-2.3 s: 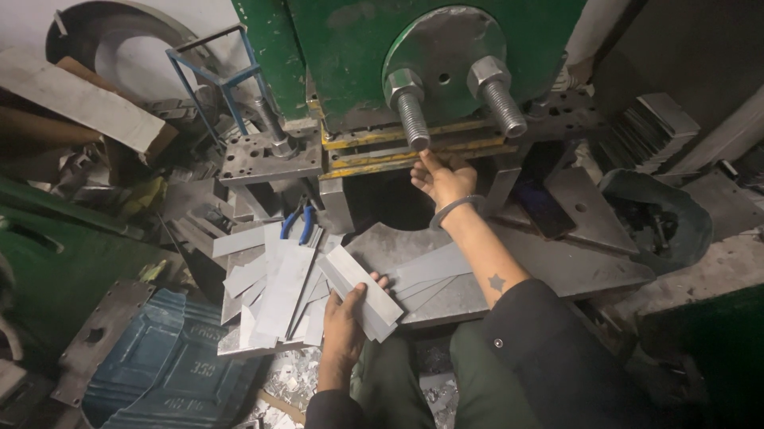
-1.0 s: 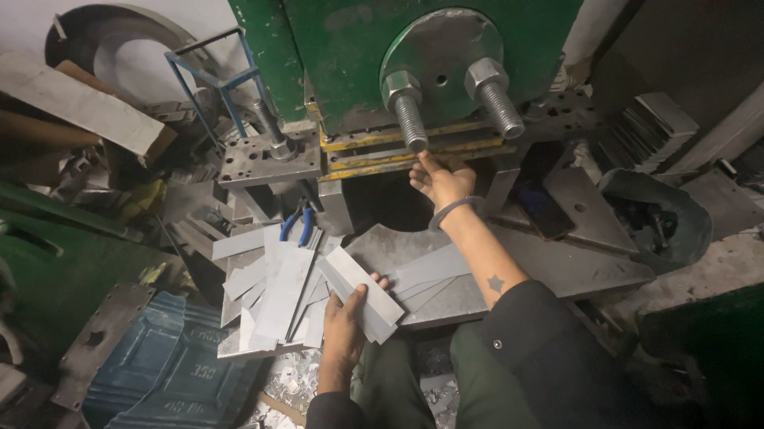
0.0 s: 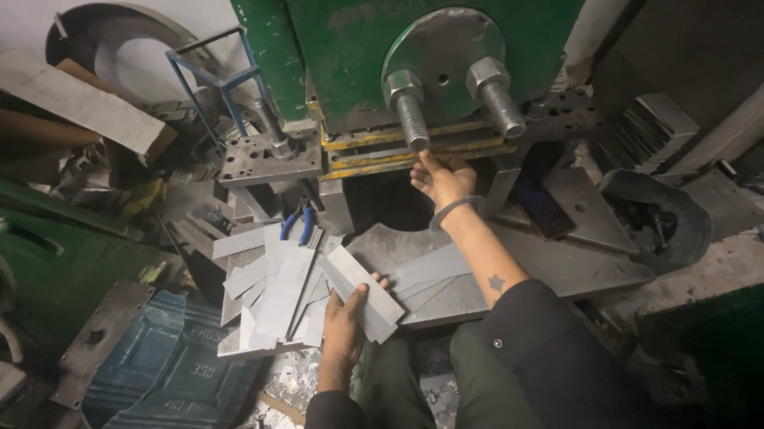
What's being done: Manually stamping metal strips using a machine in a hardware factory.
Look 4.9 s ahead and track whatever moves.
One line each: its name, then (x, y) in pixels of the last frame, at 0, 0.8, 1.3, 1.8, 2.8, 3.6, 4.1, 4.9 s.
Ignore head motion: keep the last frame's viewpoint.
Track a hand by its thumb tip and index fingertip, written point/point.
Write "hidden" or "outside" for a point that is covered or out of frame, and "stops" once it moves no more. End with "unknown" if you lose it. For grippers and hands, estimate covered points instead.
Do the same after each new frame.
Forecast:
thin metal strip: (411, 149) (409, 156) (424, 203) (439, 251) hidden hidden hidden hidden
right hand: (424, 154)/(428, 158) (424, 152)/(426, 157) (431, 160)/(431, 152) (440, 247)/(440, 254) (440, 291)/(421, 266) (439, 293)/(422, 269) (439, 288)/(423, 270) (420, 298)/(412, 277)

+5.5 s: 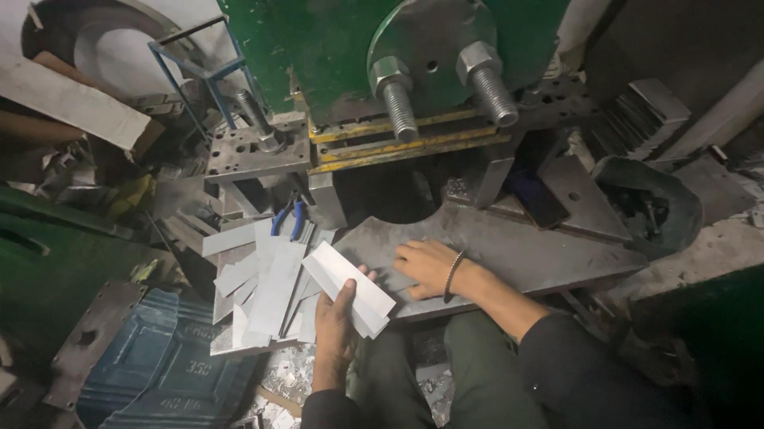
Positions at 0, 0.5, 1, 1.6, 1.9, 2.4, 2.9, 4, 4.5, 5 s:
right hand: (414, 288)/(407, 268) (404, 291)/(396, 270) (448, 283)/(429, 256) (463, 274)/(442, 254) (464, 265)/(471, 241) (463, 262)/(460, 251) (442, 275)/(424, 255) (414, 286)/(403, 266) (400, 294)/(392, 271) (408, 295)/(393, 271)

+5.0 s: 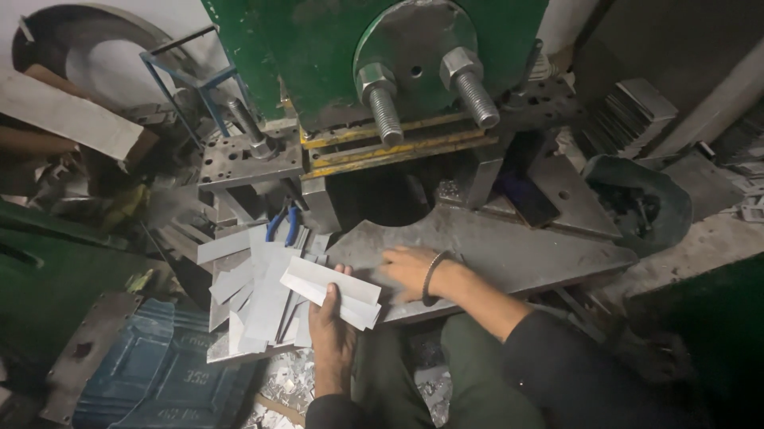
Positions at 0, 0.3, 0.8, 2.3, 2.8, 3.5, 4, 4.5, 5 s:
bunch of shiny metal strips: (332, 292) (332, 291) (333, 291) (331, 290) (331, 291) (333, 294) (349, 285) (335, 289) (337, 291)
thin metal strip: hidden hidden hidden hidden hidden hidden (374, 268) (398, 146) (393, 147)
left hand: (333, 289)/(330, 272) (333, 288)/(331, 273) (334, 289)/(330, 273) (333, 288)/(327, 272) (333, 289)/(328, 273) (333, 291)/(332, 275) (360, 272)/(355, 276) (333, 285)/(340, 274) (335, 285)/(339, 274)
right hand: (404, 297)/(389, 273) (449, 276)/(426, 256) (449, 272)/(434, 259) (397, 297)/(389, 274) (406, 299)/(393, 271) (449, 283)/(426, 258) (376, 260)/(377, 256) (408, 155)/(415, 156) (407, 153)/(411, 153)

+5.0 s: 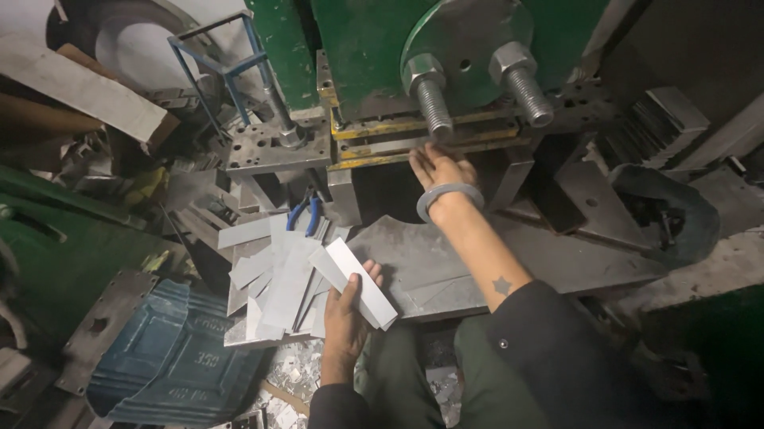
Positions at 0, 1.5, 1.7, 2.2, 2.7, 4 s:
thin metal strip: (418, 143) hidden (441, 189) (450, 265) hidden hidden
thin metal strip: hidden hidden hidden (376, 267) (431, 162) (425, 146)
left hand: (353, 278)/(356, 267) (360, 288)/(353, 265) (358, 288)/(351, 263) (372, 282)/(366, 277) (366, 279)/(361, 265) (356, 282)/(360, 267)
right hand: (432, 150)/(436, 149) (447, 139)/(447, 142) (446, 198)/(448, 201) (413, 270)/(415, 269) (439, 173)/(440, 171) (441, 150)/(442, 153)

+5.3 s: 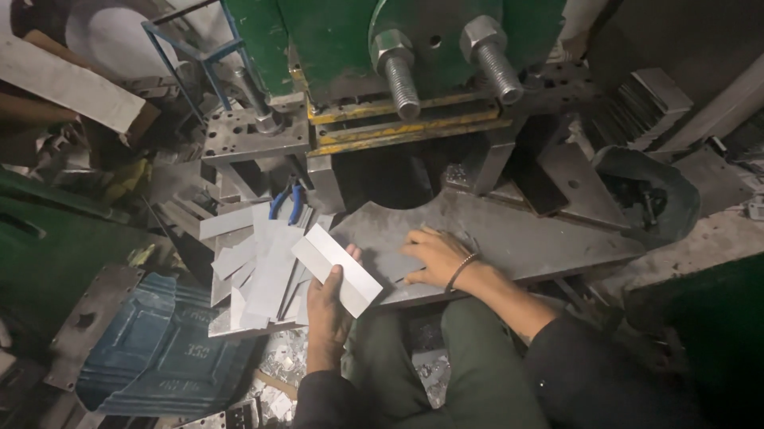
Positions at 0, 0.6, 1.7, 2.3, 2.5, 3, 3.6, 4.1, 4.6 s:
stack of grey stamped metal strips: (423, 262) (424, 263) (427, 271) (424, 268) (430, 233) (428, 238) (420, 256) (427, 268) (426, 258)
right hand: (409, 281)/(407, 258) (422, 282)/(409, 259) (432, 277)/(429, 270) (423, 271)/(420, 259) (426, 243)/(431, 231) (425, 250)/(443, 245) (428, 257)/(418, 250) (427, 292)/(417, 262) (425, 265)/(418, 250)

